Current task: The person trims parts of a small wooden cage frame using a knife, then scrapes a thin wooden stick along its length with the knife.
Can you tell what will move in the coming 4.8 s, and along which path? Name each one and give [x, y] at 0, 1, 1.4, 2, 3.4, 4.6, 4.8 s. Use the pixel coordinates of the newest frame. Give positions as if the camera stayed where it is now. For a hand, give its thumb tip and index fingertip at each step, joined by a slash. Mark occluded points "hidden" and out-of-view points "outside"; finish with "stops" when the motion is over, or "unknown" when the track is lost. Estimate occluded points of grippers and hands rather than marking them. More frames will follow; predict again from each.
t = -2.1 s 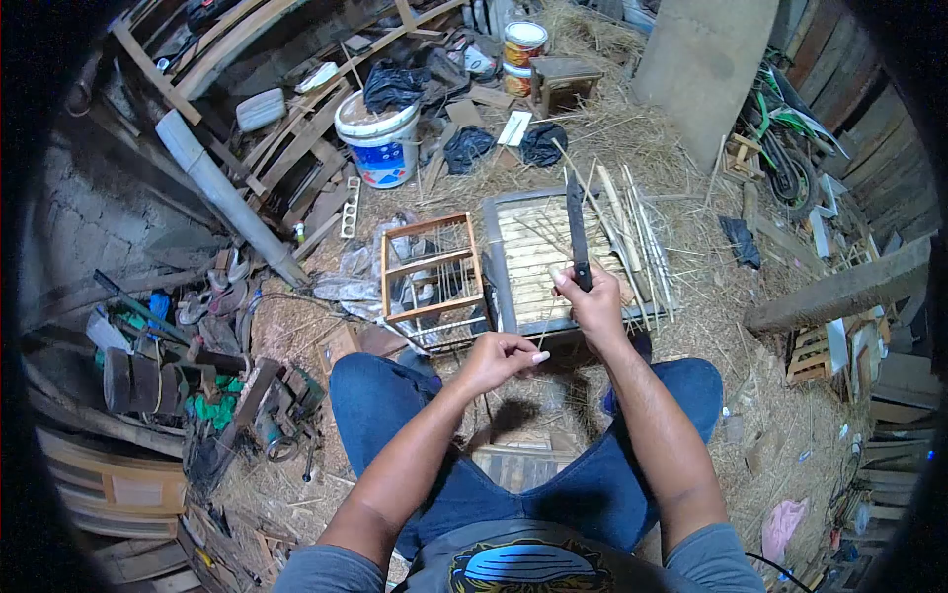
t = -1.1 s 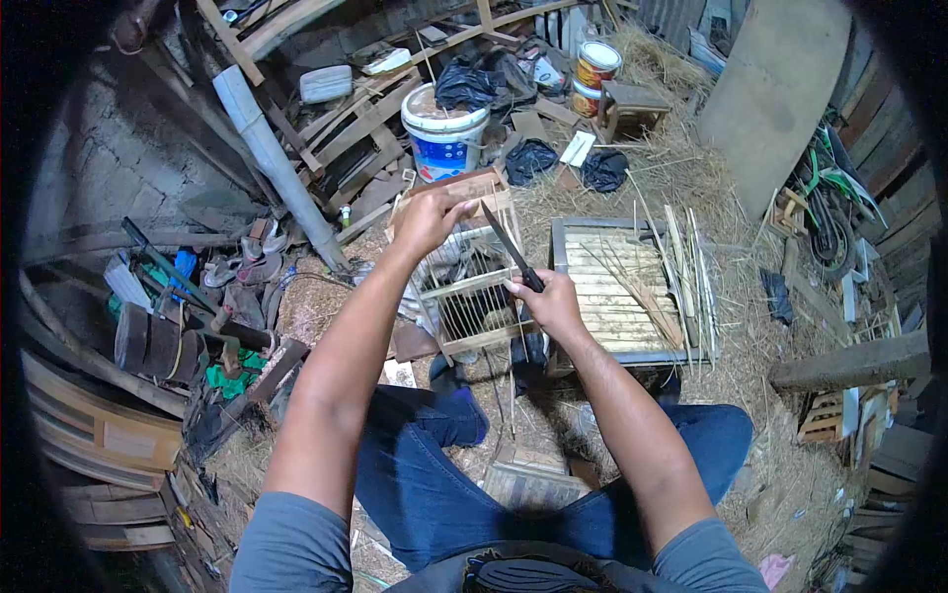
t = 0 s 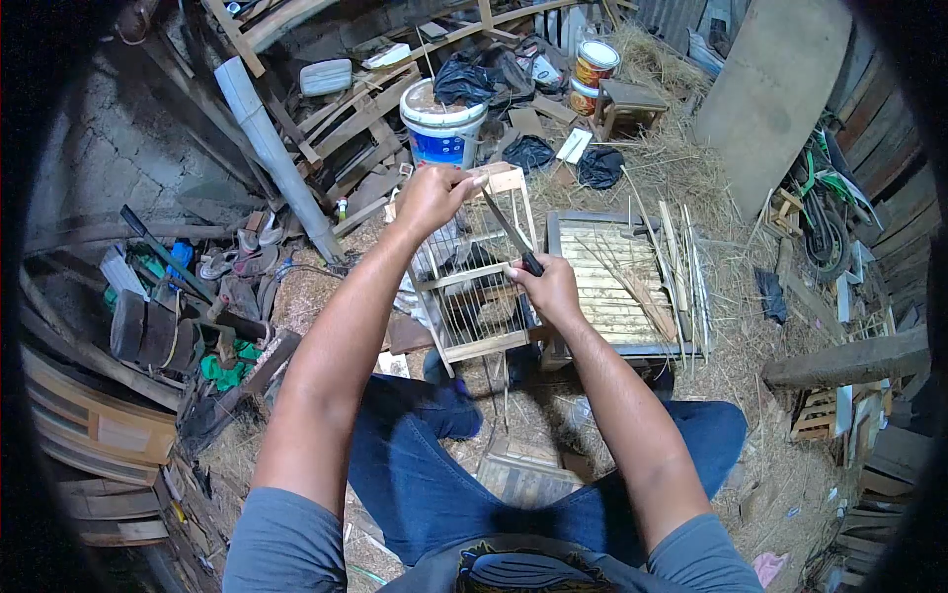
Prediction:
black-handled knife: [512, 234] [515, 266] [529, 273] [561, 281] [800, 399] [756, 447] [742, 453]
thin wooden stick: [507, 368] [502, 360] [509, 360] [539, 352] [731, 435] [734, 457] [728, 456]
small wooden cage frame: [472, 270] [474, 254] [484, 272] [501, 275] stops
left hand: [480, 183]/[471, 183] [494, 260]/[488, 254] [508, 298]/[503, 287] [527, 312]/[518, 303] [739, 439]/[740, 433] [738, 454]/[744, 448] [729, 458]/[738, 448]
right hand: [510, 271]/[516, 268] [510, 294]/[516, 293] [516, 302]/[521, 304] [548, 313]/[551, 313] [779, 413]/[772, 407] [757, 477]/[770, 461] [743, 482]/[758, 467]

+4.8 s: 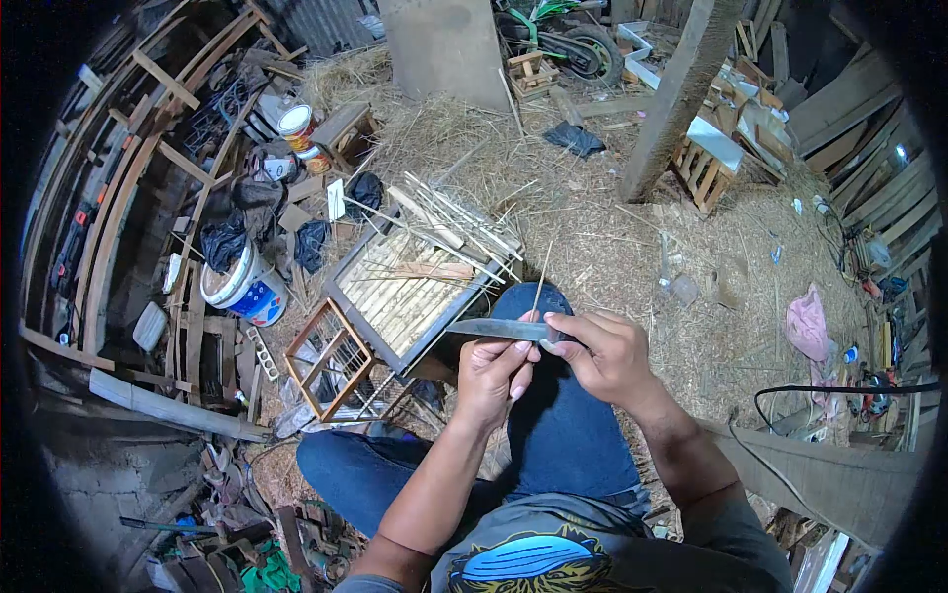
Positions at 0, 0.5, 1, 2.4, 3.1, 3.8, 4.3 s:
black-handled knife: [517, 331] [496, 324] [478, 341] [408, 361] [391, 347] [395, 334] [407, 290]
thin wooden stick: [526, 338] [497, 351] [486, 357] [424, 380] [404, 380] [406, 388] [407, 390]
left hand: [525, 340]/[535, 321] [500, 345]/[509, 326] [484, 343]/[495, 326] [421, 360]/[431, 337] [399, 357]/[417, 354] [405, 364]/[413, 339] [404, 371]/[411, 344]
right hand: [557, 347]/[554, 323] [539, 335]/[533, 311] [528, 344]/[515, 322] [451, 361]/[437, 341] [433, 359]/[420, 339] [426, 343]/[416, 324] [444, 296]/[430, 275]

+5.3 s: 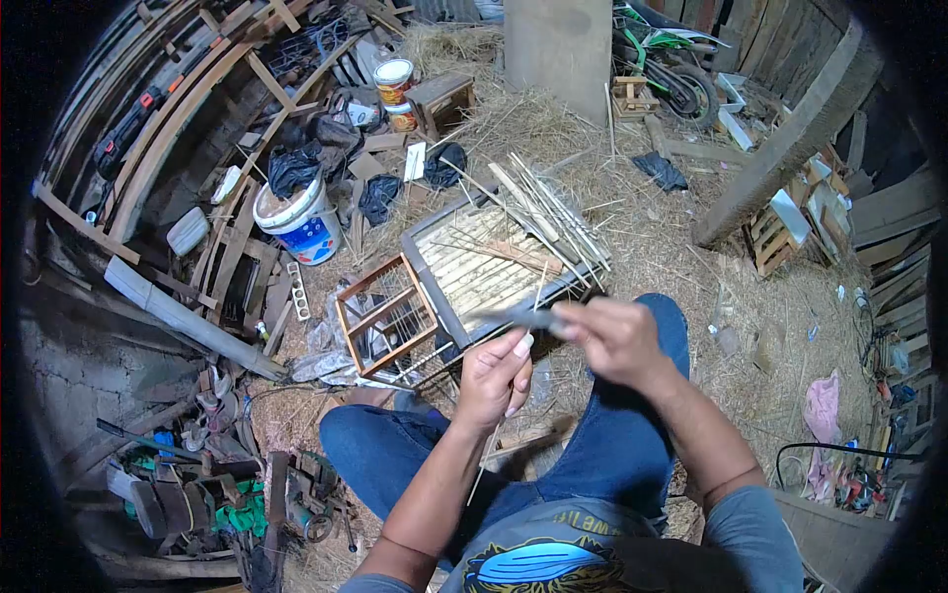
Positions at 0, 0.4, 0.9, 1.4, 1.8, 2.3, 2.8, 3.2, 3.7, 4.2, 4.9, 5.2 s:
black-handled knife: [527, 317] [523, 314] [521, 317] [568, 275] [558, 318] [566, 325] [546, 328] [537, 319] [542, 323] [556, 307] [541, 315] [540, 322]
thin wooden stick: [514, 366] [505, 375] [499, 377] [508, 381] [529, 395] [544, 383] [536, 375] [533, 374] [530, 375] [517, 383] stops
left hand: [522, 339]/[534, 315] [513, 335]/[532, 335] [508, 339]/[521, 320] [517, 355]/[528, 330] [540, 360]/[558, 347] [558, 350]/[568, 329] [550, 348]/[557, 325] [547, 340]/[557, 328] [543, 339]/[555, 323] [532, 348]/[545, 328] stops
right hand: [568, 325]/[562, 306] [557, 327]/[555, 307] [553, 327]/[551, 308] [587, 308]/[581, 290] [589, 342]/[588, 321] [600, 339]/[592, 320] [586, 341]/[581, 321] [572, 335]/[568, 314] [576, 337]/[573, 319] [586, 325]/[584, 309] [573, 328]/[568, 313] [572, 333]/[566, 317]

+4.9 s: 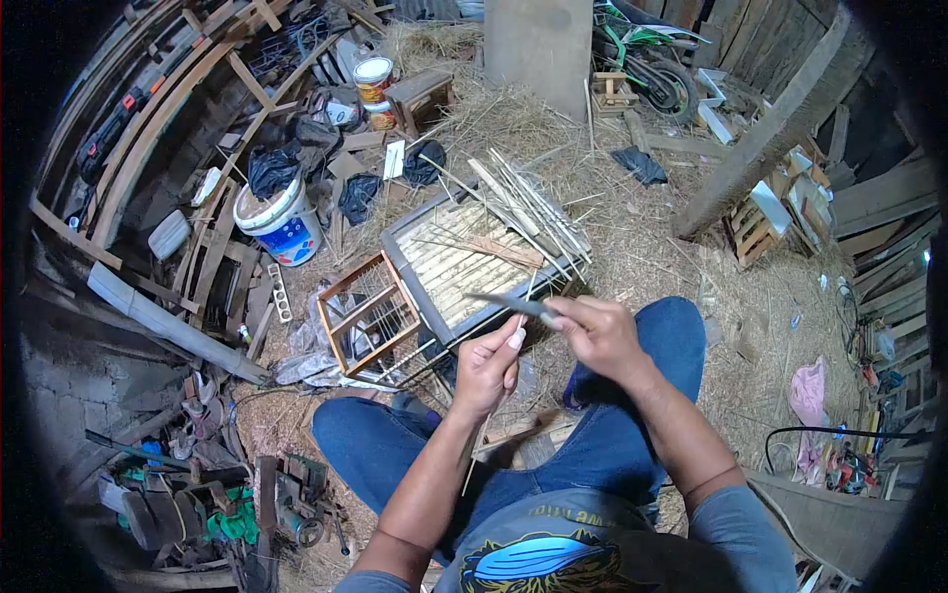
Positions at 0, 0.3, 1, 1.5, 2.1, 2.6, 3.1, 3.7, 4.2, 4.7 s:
black-handled knife: [524, 307] [523, 314] [522, 286] [518, 320] [526, 303] [508, 318] [508, 315] [527, 294] [527, 305] [502, 325]
right hand: [557, 319]/[551, 304] [556, 324]/[549, 308] [546, 307]/[543, 279] [557, 330]/[552, 313] [554, 311]/[550, 297] [545, 329]/[540, 313] [544, 327]/[541, 308] [557, 312]/[554, 293] [557, 315]/[555, 294] [543, 330]/[537, 314]

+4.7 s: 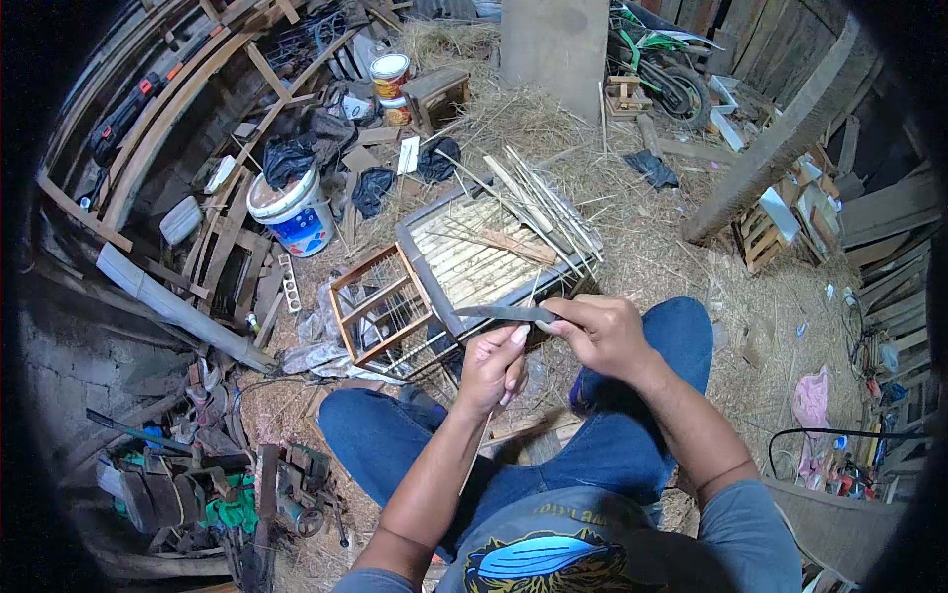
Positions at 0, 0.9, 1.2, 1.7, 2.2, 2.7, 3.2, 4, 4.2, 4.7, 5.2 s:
black-handled knife: [518, 313] [513, 310] [558, 236] [505, 282] [506, 292] [517, 293] [500, 308] [521, 262] [538, 239] [527, 279] [536, 275]
thin wooden stick: [507, 371] [502, 372] [508, 375] [491, 367] [487, 368] [489, 366] [490, 368] [491, 369] [501, 372] [494, 374] [491, 368]
left hand: [519, 330]/[534, 311] [513, 336]/[525, 310] [523, 339]/[535, 313] [506, 328]/[512, 306] [500, 324]/[512, 307] [501, 326]/[511, 307] [504, 329]/[509, 308] [506, 329]/[516, 309] [523, 332]/[527, 309] [512, 330]/[525, 310] [503, 325]/[515, 303]
right hand: [558, 319]/[552, 303] [549, 320]/[544, 303] [547, 282]/[550, 283] [528, 290]/[536, 294] [537, 298]/[541, 297] [546, 287]/[549, 286] [534, 297]/[541, 299] [548, 273]/[558, 275] [529, 273]/[539, 280] [549, 292]/[566, 297] [552, 290]/[563, 296]

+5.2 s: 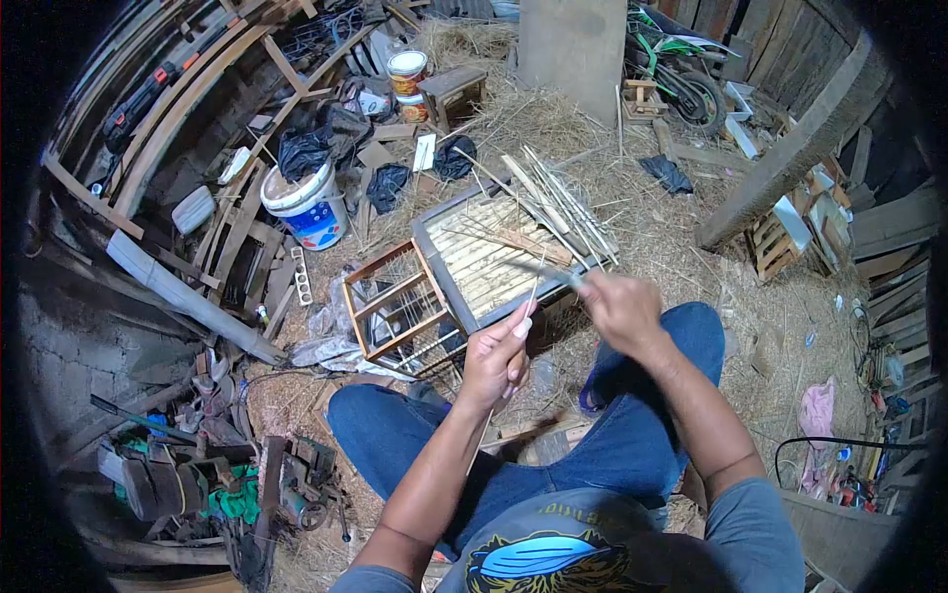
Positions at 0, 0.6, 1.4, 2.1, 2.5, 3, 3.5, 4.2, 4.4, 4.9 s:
black-handled knife: [555, 274] [525, 313] [529, 305] [541, 310] [559, 289] [534, 306] [568, 248] [527, 315] [542, 297] [541, 304]
left hand: [522, 323]/[533, 302] [523, 323]/[536, 301] [525, 321]/[543, 308] [535, 333]/[550, 316] [530, 335]/[546, 313] [527, 330]/[542, 307] [530, 344]/[545, 316] [528, 329]/[546, 308] [522, 328]/[540, 306] [526, 338]/[541, 313]
right hand: [571, 290]/[582, 297] [553, 310]/[569, 313] [555, 310]/[567, 312] [565, 316]/[580, 322] [579, 292]/[593, 302] [559, 309]/[573, 312] [574, 274]/[566, 288] [554, 318]/[564, 316] [565, 304]/[574, 305] [563, 316]/[569, 316]

